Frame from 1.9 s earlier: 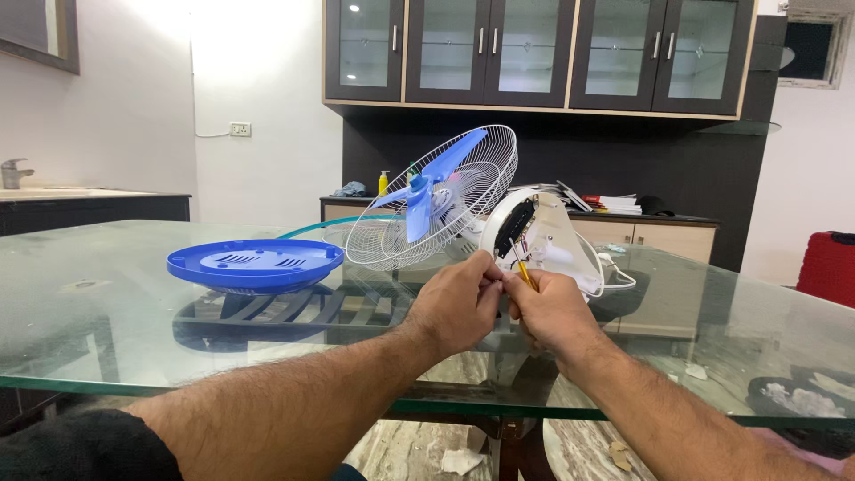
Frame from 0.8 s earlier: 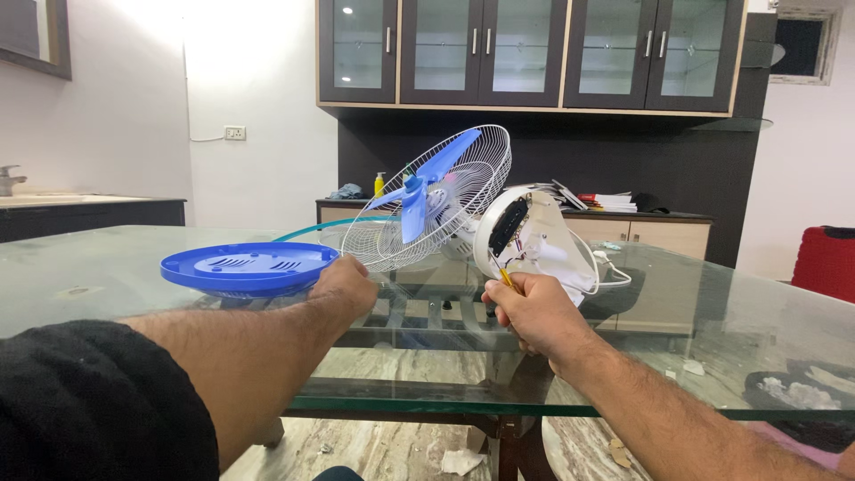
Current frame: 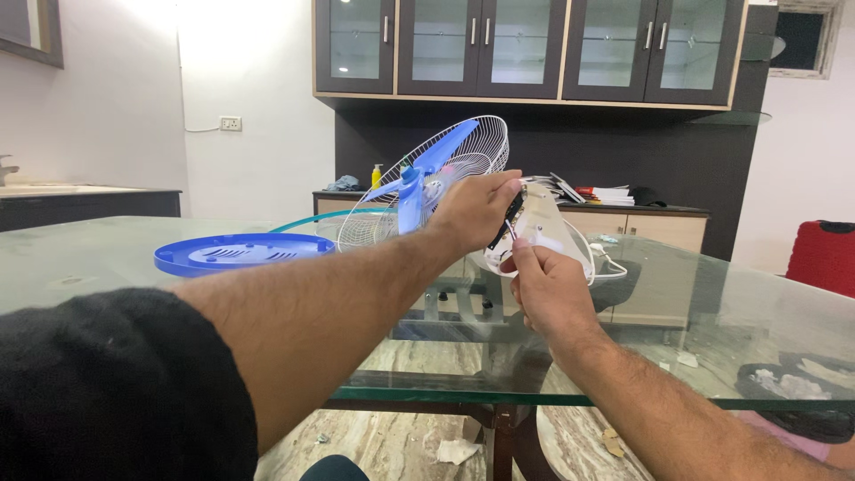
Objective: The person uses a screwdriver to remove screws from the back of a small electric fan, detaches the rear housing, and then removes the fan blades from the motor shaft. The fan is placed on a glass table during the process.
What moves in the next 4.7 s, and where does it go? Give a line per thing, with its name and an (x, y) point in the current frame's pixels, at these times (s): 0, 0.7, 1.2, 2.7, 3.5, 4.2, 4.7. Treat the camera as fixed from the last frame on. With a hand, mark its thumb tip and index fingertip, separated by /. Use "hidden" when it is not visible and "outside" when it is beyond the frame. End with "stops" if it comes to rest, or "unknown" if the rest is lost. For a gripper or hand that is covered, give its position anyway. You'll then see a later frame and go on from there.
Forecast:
yellow-handled screwdriver: (517, 243) (516, 239) (507, 237) (495, 249) (495, 246) (492, 239) (499, 240)
black wired switch block: (510, 214) (488, 231) (480, 237) hidden (473, 247) stops
left hand: (520, 183)/(521, 174) (487, 201)/(492, 195) (476, 213)/(480, 202) unknown
right hand: (521, 243)/(500, 276) (518, 246)/(507, 246) (503, 252)/(496, 243) (504, 259)/(484, 266) (502, 254)/(481, 264) (498, 243)/(496, 271) (494, 244)/(500, 261)

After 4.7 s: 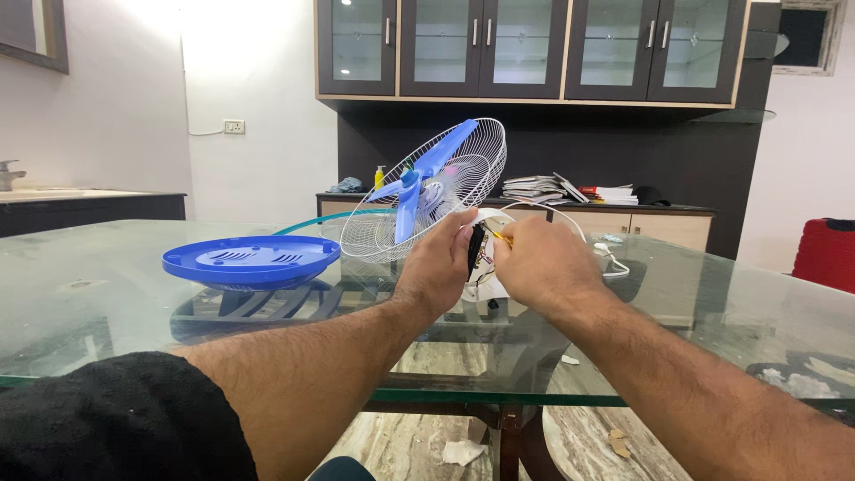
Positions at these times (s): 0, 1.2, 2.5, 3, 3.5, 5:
left hand: (469, 229)/(473, 215) (493, 235)/(505, 229) (486, 232)/(501, 225) (478, 228)/(491, 206) stops
right hand: (499, 243)/(505, 260) (521, 224)/(529, 218) (529, 234)/(494, 241) (527, 230)/(498, 249) (528, 249)/(511, 262) (526, 227)/(536, 253)

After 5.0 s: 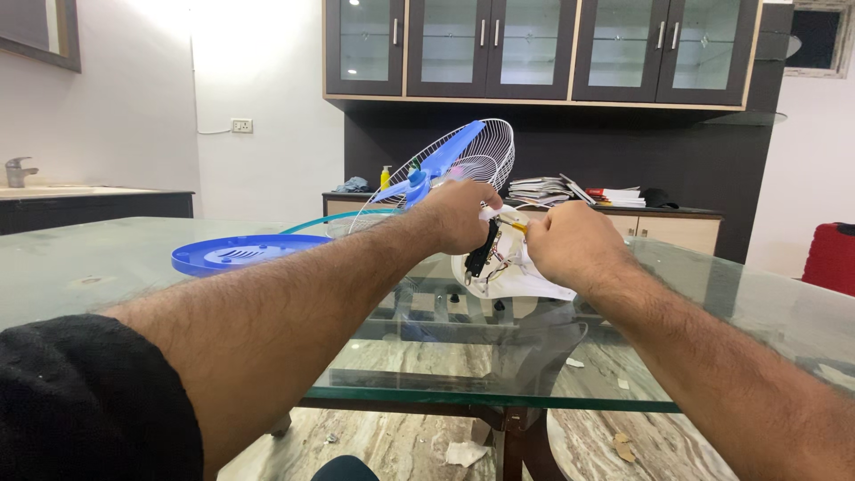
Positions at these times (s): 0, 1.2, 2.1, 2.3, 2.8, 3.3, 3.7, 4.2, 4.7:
right hand: (533, 227)/(542, 254) (537, 230)/(524, 253) (539, 232)/(530, 252) (529, 238)/(527, 254) (529, 236)/(524, 251) (520, 240)/(521, 245) (523, 242)/(516, 253) (536, 244)/(523, 255) (519, 250)/(522, 246)

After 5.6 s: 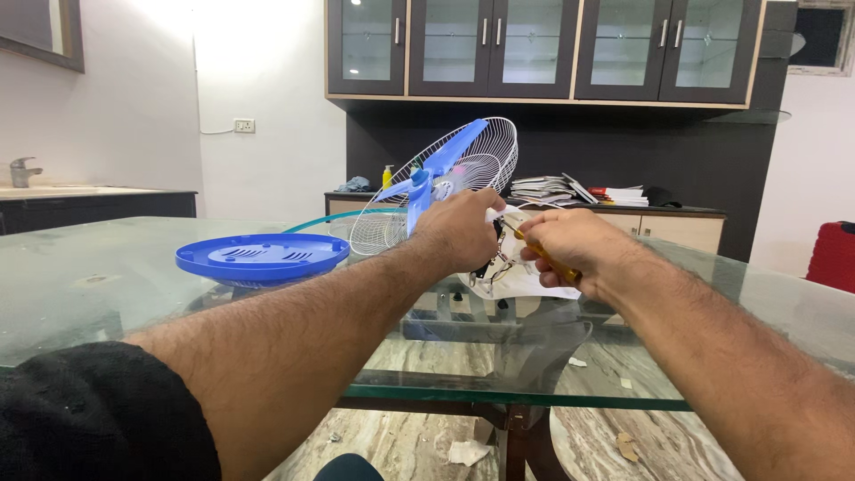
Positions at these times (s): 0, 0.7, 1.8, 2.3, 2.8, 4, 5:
yellow-handled screwdriver: (533, 247) hidden (532, 214) (531, 214) (530, 214) (532, 214) (536, 218)
right hand: (532, 235)/(518, 234) (506, 248)/(509, 257) (510, 226)/(518, 234) (515, 219)/(518, 235) (513, 221)/(515, 235) (510, 224)/(512, 237) (506, 223)/(506, 233)

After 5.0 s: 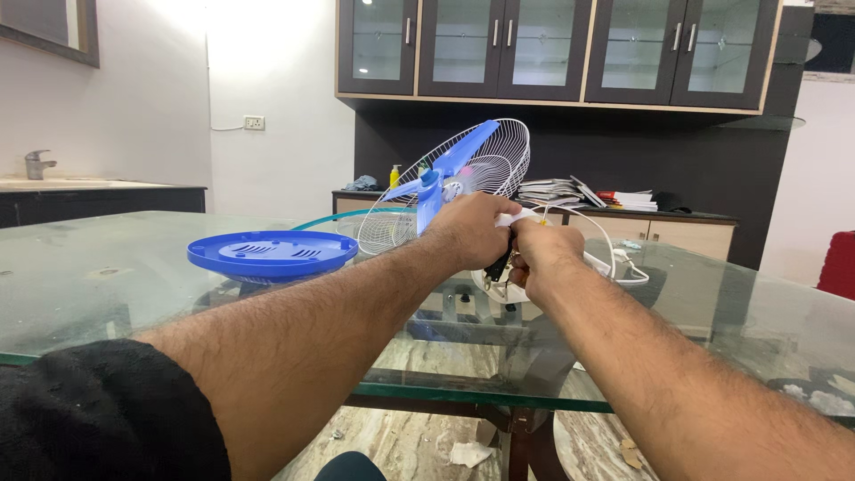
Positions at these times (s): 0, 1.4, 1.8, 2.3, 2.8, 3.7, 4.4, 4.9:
yellow-handled screwdriver: (545, 222) (533, 298) (537, 288) (535, 286) (537, 287) (532, 291) (529, 290) (530, 255)
black wired switch block: (501, 259) hidden (517, 217) stops
left hand: (507, 233)/(516, 215) (512, 234)/(523, 233) (516, 246)/(521, 245) (511, 239)/(505, 236) (400, 294)/(381, 289) (405, 295)/(418, 291) (387, 288)/(384, 274) (448, 205)/(439, 231)
right hand: (515, 226)/(515, 236) (516, 243)/(520, 260) (529, 241)/(525, 255) (527, 238)/(511, 251) (526, 242)/(510, 261) (527, 244)/(505, 270) (526, 245)/(504, 272) (535, 263)/(511, 281)

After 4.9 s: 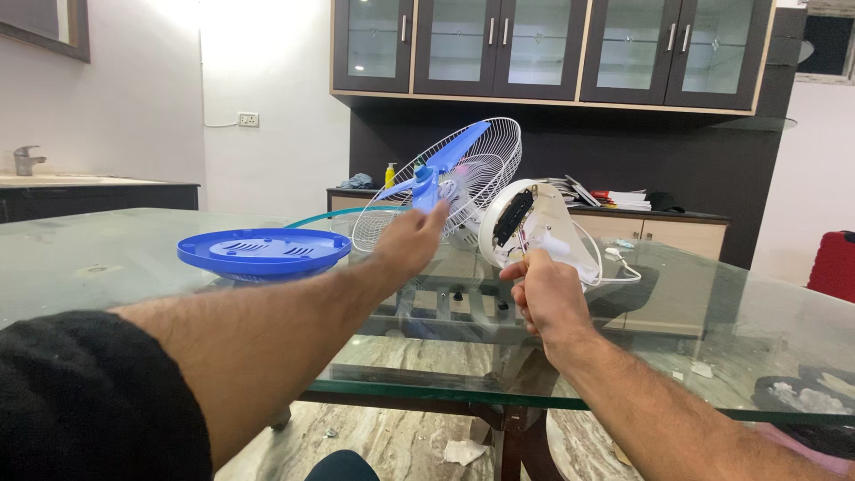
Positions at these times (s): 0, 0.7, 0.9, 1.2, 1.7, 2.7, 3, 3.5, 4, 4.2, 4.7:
yellow-handled screwdriver: (525, 254) (532, 269) (536, 268) (541, 298) (539, 282) (541, 262) (541, 263) (538, 262) (547, 268) (551, 271) (542, 256)
black wired switch block: (513, 216) (509, 232) (493, 244) (508, 275) (505, 299) (499, 311) stops
left hand: (443, 204)/(434, 230) (487, 223)/(482, 210) (466, 223)/(465, 212) (469, 217)/(467, 183) (508, 196)/(511, 158) (486, 215)/(489, 199) stops
right hand: (530, 262)/(506, 280) (530, 276)/(518, 277) (534, 272)/(525, 276) (527, 281)/(521, 283) (545, 271)/(519, 276) (547, 275)/(537, 278) (549, 278)/(539, 278) (541, 270)/(535, 269) (560, 277)/(546, 290) (559, 270)/(545, 285) (545, 267)/(554, 276)

